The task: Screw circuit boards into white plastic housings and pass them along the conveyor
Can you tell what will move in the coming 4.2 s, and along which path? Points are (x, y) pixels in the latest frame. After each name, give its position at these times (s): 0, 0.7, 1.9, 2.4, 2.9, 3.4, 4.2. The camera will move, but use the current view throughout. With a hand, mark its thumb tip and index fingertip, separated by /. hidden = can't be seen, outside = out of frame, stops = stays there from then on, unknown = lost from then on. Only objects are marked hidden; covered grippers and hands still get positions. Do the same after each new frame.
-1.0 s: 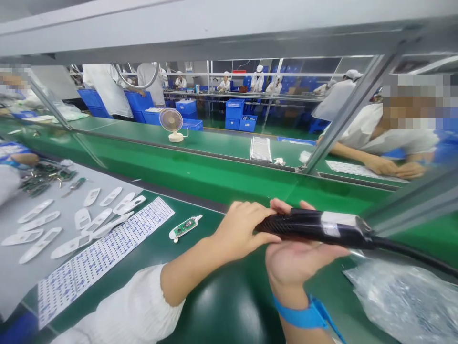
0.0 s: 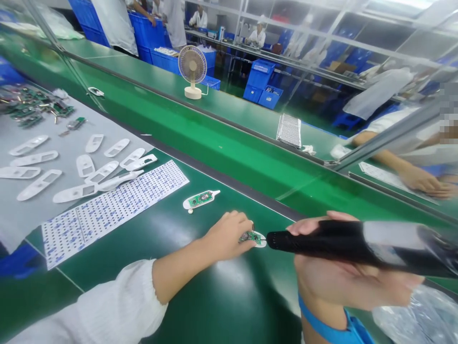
black corded electric screwdriver: (358, 244) (348, 246) (345, 232) (335, 229) (343, 237) (341, 233) (425, 244)
white housing with green circuit board: (250, 239) (251, 239) (252, 239) (256, 236) (254, 237) (254, 237) (261, 236)
left hand: (255, 244)/(248, 236) (255, 245)/(249, 237) (256, 244)/(249, 237) (254, 240)/(247, 237) (254, 241)/(249, 236) (255, 243)/(249, 236) (254, 236)/(254, 226)
right hand: (425, 273)/(329, 215) (356, 258)/(312, 223) (388, 250)/(314, 209) (370, 242)/(314, 201) (353, 245)/(310, 219) (299, 220)/(301, 224) (415, 228)/(381, 218)

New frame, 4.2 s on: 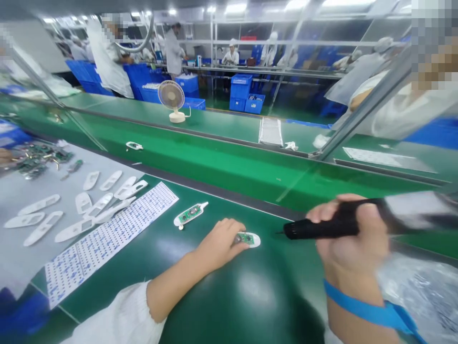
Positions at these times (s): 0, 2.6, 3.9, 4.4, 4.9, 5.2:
black corded electric screwdriver: (369, 217) (394, 239) hidden hidden (388, 241) (412, 245)
white housing with green circuit board: (245, 239) (348, 192) stops
white housing with green circuit board: (134, 145) (134, 145) (134, 145) (134, 145) (190, 158) (217, 163)
left hand: (246, 241)/(244, 230) (304, 247)/(303, 249) (307, 250)/(305, 248) (308, 251)/(306, 251) (215, 163)/(219, 156) (213, 167)/(214, 162)
right hand: (356, 204)/(334, 200) outside/(417, 229) unknown

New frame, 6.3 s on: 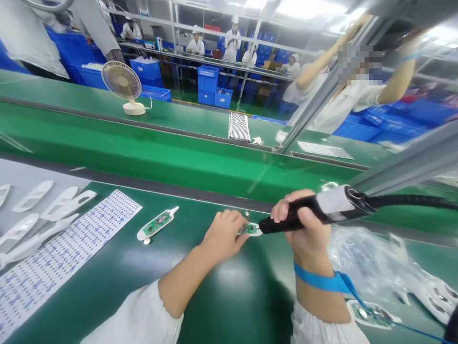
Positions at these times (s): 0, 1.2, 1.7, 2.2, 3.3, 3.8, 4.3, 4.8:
black corded electric screwdriver: (315, 210) (297, 203) (298, 204) (401, 221) (354, 213) (323, 207) stops
white housing with green circuit board: (248, 229) (251, 228) (262, 230) (280, 235) (280, 160) stops
right hand: (299, 207)/(290, 203) (268, 197)/(277, 201) (272, 202)/(276, 203) (371, 198)/(369, 202) (351, 198)/(340, 199) (315, 196)/(308, 197) (321, 198)/(311, 198) (325, 199)/(314, 198)

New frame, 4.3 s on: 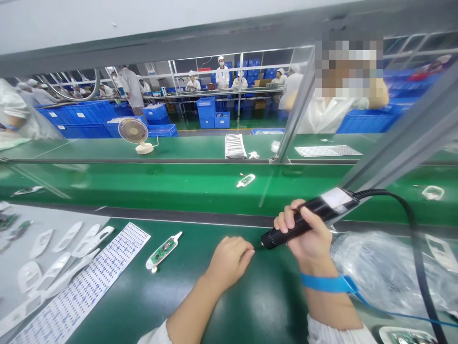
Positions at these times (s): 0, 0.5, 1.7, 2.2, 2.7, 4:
black corded electric screwdriver: (309, 217) (310, 217) outside outside outside outside
left hand: (250, 248)/(251, 253) (251, 248)/(251, 253) (371, 277)/(390, 282) (391, 289)/(398, 291) (411, 270)/(400, 270) (300, 233)/(296, 236)
right hand: (302, 208)/(295, 208) (306, 208)/(298, 208) outside outside outside outside

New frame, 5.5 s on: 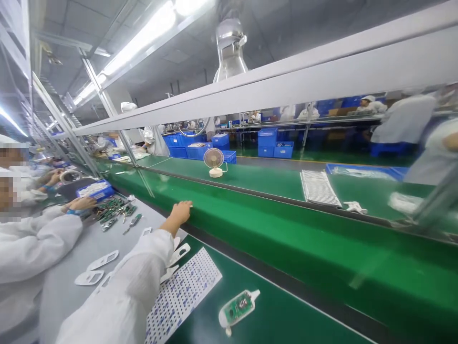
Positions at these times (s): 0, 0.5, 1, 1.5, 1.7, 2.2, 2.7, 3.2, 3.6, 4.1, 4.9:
white housing with green circuit board: hidden (196, 209) hidden hidden outside outside outside outside outside outside outside
left hand: (197, 206)/(195, 202) (204, 199)/(202, 197) outside/(357, 312) (349, 337)/(338, 334) outside outside outside outside outside outside outside/(366, 330)

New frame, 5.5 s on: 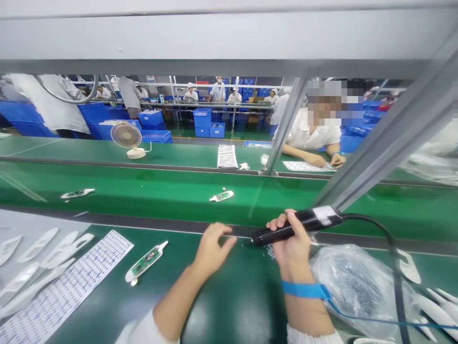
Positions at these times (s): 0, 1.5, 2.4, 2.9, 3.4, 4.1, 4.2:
black corded electric screwdriver: (297, 226) (278, 229) (281, 229) (284, 228) (287, 227) (296, 223) (290, 221)
white housing with green circuit board: (77, 193) (77, 193) (77, 193) (77, 193) (131, 195) (221, 256) (221, 251)
left hand: (232, 232)/(231, 229) (236, 255)/(238, 259) (234, 251)/(236, 244) (221, 237)/(224, 234) (144, 188)/(141, 184) (220, 236)/(220, 231) (223, 242)/(224, 243)
right hand: (289, 210)/(289, 213) (272, 214)/(273, 216) (279, 215)/(281, 217) (278, 214)/(279, 217) (279, 212)/(279, 215) (272, 212)/(281, 213) (264, 214)/(272, 215)

